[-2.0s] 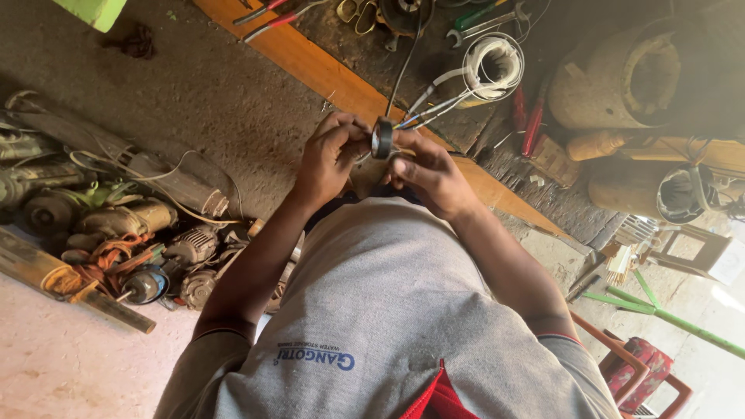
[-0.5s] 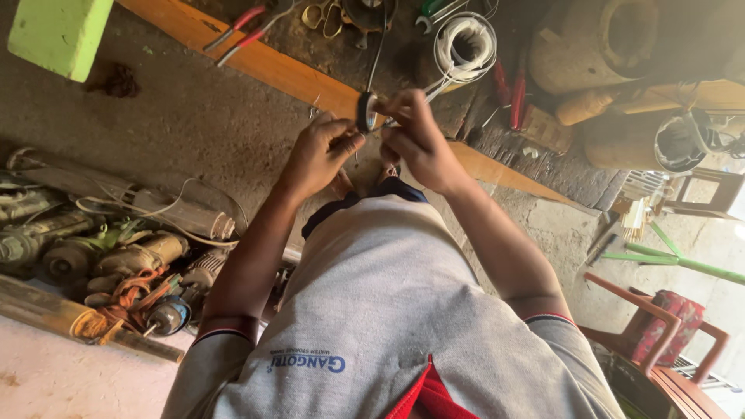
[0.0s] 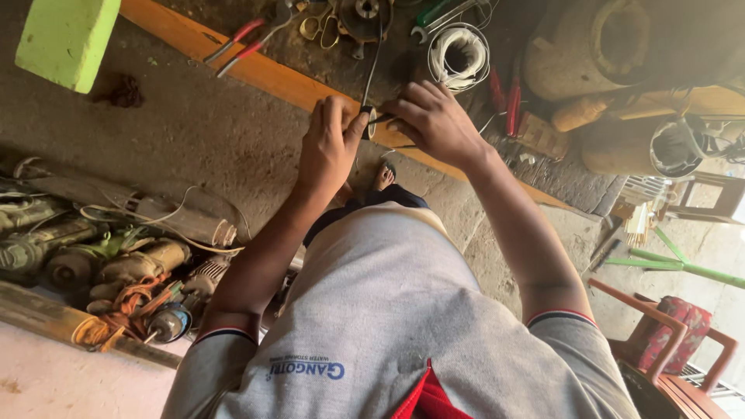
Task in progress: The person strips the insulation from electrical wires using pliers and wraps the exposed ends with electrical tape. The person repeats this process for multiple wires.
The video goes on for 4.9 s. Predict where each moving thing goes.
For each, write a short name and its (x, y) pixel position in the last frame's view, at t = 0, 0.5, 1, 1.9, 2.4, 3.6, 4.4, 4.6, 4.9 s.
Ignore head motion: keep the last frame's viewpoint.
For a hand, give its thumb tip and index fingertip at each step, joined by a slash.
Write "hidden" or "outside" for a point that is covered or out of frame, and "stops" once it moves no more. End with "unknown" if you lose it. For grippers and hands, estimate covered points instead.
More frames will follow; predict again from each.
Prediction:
black electrical tape roll: (368, 122) (360, 129) (365, 149) (358, 144) (347, 122) (345, 108) (352, 145) (353, 110) (354, 115)
grey power cable with spliced wires: (370, 121) (361, 128) (355, 135) (351, 133) (347, 140) (345, 128) (341, 137) (348, 130) (350, 129)
left hand: (365, 121)/(350, 119) (354, 135)/(353, 127) (349, 138)/(348, 127) (350, 136)/(343, 130) (357, 140)/(338, 140) (346, 126)/(333, 131) (344, 148)/(342, 129) (352, 131)/(342, 137) (351, 130)/(337, 123)
right hand: (391, 128)/(384, 110) (384, 125)/(377, 113) (380, 130)/(371, 120) (376, 136)/(361, 124) (376, 136)/(364, 123) (373, 126)/(371, 116) (374, 137)/(366, 122) (374, 139)/(367, 124) (370, 140)/(370, 129)

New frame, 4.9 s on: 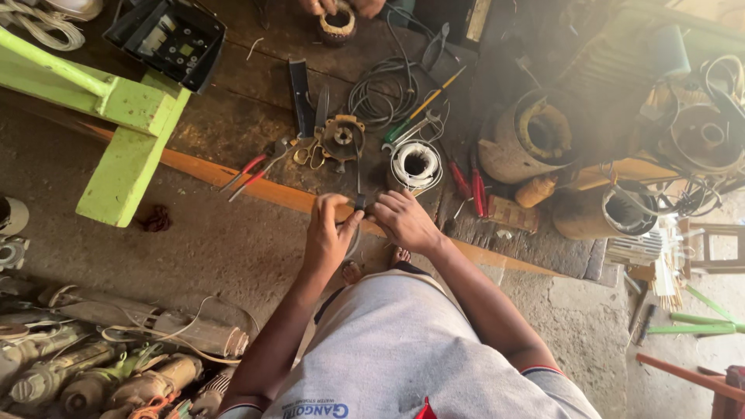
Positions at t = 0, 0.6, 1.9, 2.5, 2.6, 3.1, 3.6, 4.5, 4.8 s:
black electrical tape roll: (360, 204) (367, 212) (371, 212) (365, 201) (368, 208) (371, 211) (361, 189) (369, 197) (358, 187)
grey power cable with spliced wires: (357, 215) (358, 220) (357, 216) (366, 209) (362, 207) (359, 208) (363, 202) (364, 210) (369, 202)
left hand: (359, 217)/(346, 212) (368, 229)/(356, 219) (372, 220)/(363, 207) (363, 213)/(359, 200) (358, 209)/(358, 200) (367, 218)/(362, 202) (367, 194)/(355, 204) (372, 217)/(366, 209) (366, 195)/(356, 214)
right hand: (375, 222)/(374, 213) (381, 220)/(378, 210) (384, 212)/(380, 203) (379, 207)/(379, 200) (381, 211)/(376, 197) (390, 208)/(379, 195) (388, 207)/(375, 197) (373, 192)/(380, 197) (399, 200)/(403, 192)

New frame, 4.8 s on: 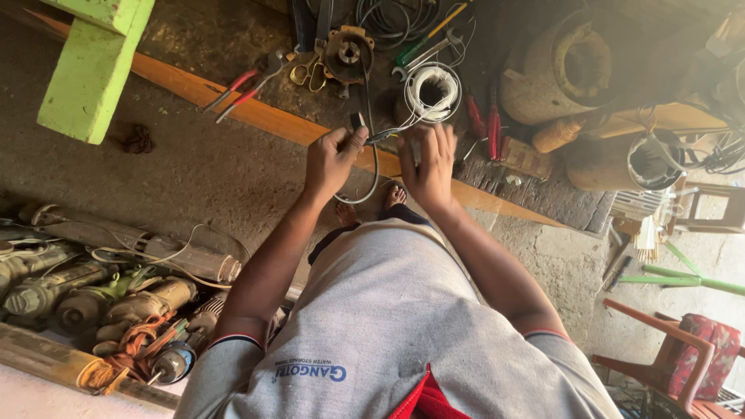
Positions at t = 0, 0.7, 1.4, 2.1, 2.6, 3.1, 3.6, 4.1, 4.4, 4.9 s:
black electrical tape roll: (357, 123) (382, 155) (373, 129) (363, 126) (374, 127) (381, 150) (361, 125) (367, 121) (373, 136) (364, 118)
left hand: (366, 133)/(354, 154) (362, 142)/(356, 136) (375, 136)/(362, 140) (373, 135)/(359, 142) (365, 152)/(359, 142) (362, 142)/(348, 141) (368, 130)/(355, 136) (371, 137)/(362, 143) (366, 143)/(352, 143) (374, 135)/(356, 139)
right hand: (403, 139)/(409, 130) (396, 147)/(406, 137) (388, 152)/(396, 144) (386, 160)/(396, 151) (395, 136)/(402, 123) (384, 152)/(388, 147) (389, 153)/(394, 140) (385, 149)/(397, 144) (387, 157)/(390, 147) (398, 143)/(406, 135)

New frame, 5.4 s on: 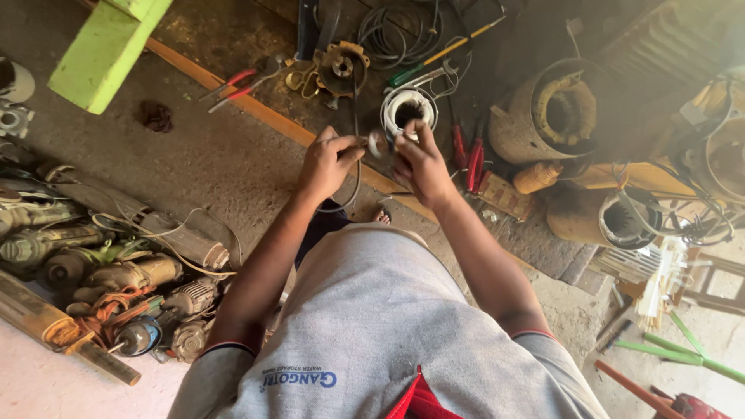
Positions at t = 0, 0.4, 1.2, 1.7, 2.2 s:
black electrical tape roll: (377, 143) (374, 158) (370, 131) (383, 150) (373, 126)
left hand: (363, 153)/(360, 143) (370, 137)/(360, 143) (373, 132)/(362, 136) (371, 137)/(364, 137) (370, 140)/(363, 134)
right hand: (399, 142)/(406, 138) (381, 169)/(389, 157) (384, 163)/(386, 147) (394, 152)/(402, 145) (397, 141)/(400, 130)

